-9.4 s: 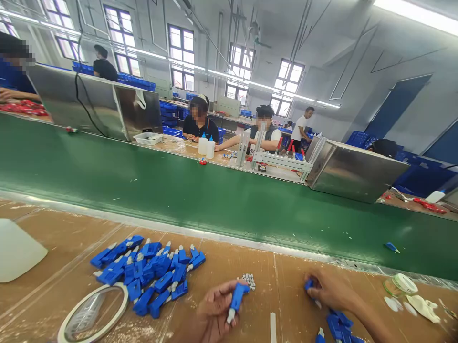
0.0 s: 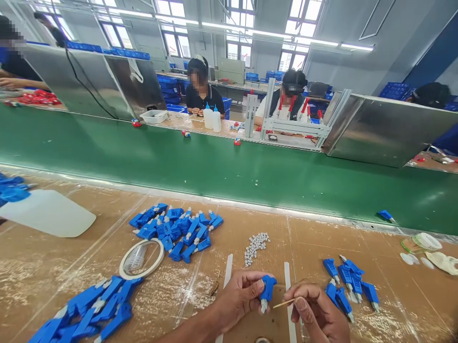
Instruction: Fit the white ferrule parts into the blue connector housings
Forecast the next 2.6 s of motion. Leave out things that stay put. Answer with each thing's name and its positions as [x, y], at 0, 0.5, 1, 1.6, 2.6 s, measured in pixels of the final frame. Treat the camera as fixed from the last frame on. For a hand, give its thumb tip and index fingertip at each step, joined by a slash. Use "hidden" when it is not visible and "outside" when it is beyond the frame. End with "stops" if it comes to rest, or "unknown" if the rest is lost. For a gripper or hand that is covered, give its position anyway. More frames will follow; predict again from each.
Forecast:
blue connector housing with white tip: [267, 290] [268, 292] [267, 296] [266, 297] [242, 253]
thin wooden applicator stick: hidden [278, 298] [277, 302] [294, 301] hidden
left hand: [265, 284]/[276, 283] [264, 288]/[275, 282] [264, 290]/[275, 285] [263, 293]/[275, 286] [241, 249]/[248, 245]

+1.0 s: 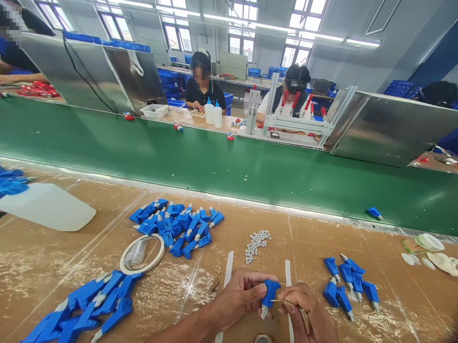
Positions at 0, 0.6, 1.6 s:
blue connector housing with white tip: [269, 294] [268, 295] [244, 250]
thin wooden applicator stick: [279, 301] [296, 300] hidden
left hand: [266, 288]/[277, 283] [265, 291]/[277, 285] [243, 247]/[250, 242]
right hand: [291, 306]/[281, 308] [316, 301]/[306, 304] [276, 237]/[271, 241]

